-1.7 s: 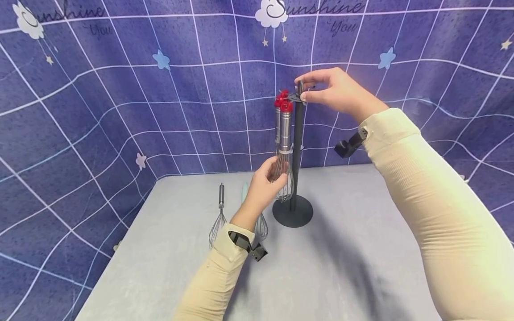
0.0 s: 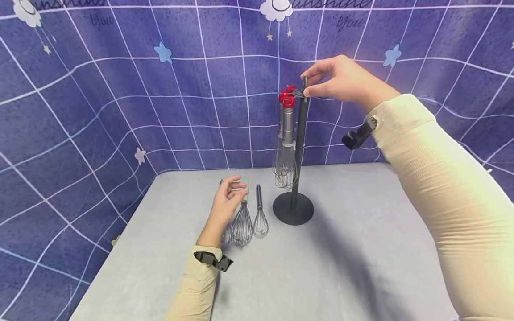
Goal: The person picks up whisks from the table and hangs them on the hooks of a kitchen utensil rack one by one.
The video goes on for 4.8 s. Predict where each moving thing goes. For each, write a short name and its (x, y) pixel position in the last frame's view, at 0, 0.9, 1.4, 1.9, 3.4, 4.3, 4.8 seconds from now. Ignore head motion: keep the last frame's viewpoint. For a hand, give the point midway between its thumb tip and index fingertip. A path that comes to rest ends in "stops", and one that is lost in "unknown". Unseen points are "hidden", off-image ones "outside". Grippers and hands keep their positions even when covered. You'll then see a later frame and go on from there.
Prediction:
large steel whisk: (226, 234) (226, 234) (226, 234) (226, 234) (225, 203) (233, 174) (251, 161)
left hand: (237, 184) (207, 182) (197, 183) (196, 188) (212, 212) (214, 181) (223, 168)
right hand: (298, 86) (298, 86) (299, 85) (302, 82) (308, 86) stops

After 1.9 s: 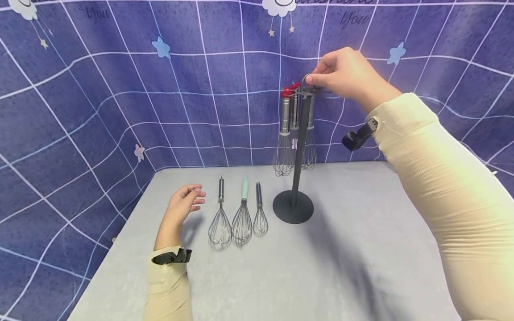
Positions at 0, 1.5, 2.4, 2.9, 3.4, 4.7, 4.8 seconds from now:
large steel whisk: (221, 210) (219, 209) (219, 181) (227, 167) (238, 161) (273, 162) (275, 162)
left hand: (195, 187) (211, 211) (214, 180) (223, 167) (234, 161) (266, 165) (268, 166)

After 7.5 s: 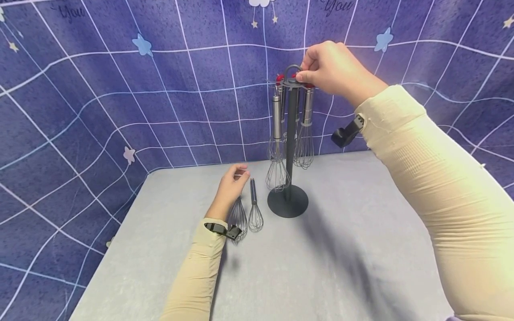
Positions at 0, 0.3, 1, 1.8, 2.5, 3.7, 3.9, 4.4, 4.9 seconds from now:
mint-handled whisk: (239, 211) (239, 211) (239, 206) (235, 204) (231, 181) (237, 156) (242, 152) (254, 150) (263, 149)
left hand: (243, 169) (239, 174) (234, 200) (230, 197) (226, 169) (232, 148) (235, 146) (249, 143) (259, 142)

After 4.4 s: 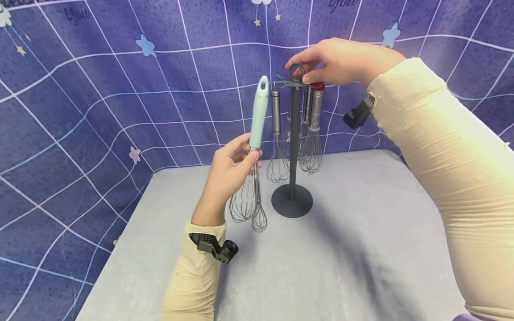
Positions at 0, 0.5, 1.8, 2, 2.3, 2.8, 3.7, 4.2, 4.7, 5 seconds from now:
mint-handled whisk: (254, 152) (264, 151) (279, 140) stops
small steel whisk: (259, 207) (259, 207) (259, 207) (259, 207) (259, 207) (261, 205) (247, 191) (237, 162) (252, 148) (267, 151)
left hand: (251, 143) (262, 142) (275, 168) (273, 174) (272, 185) (255, 198) (243, 187) (233, 157) (246, 143) (260, 146)

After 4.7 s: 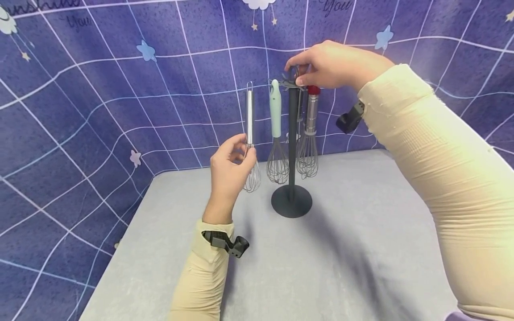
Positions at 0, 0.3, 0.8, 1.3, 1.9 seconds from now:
small steel whisk: (250, 146) (264, 150) (272, 152) (278, 151) (289, 142)
left hand: (244, 144) (258, 146) (267, 149) (275, 152) (273, 185)

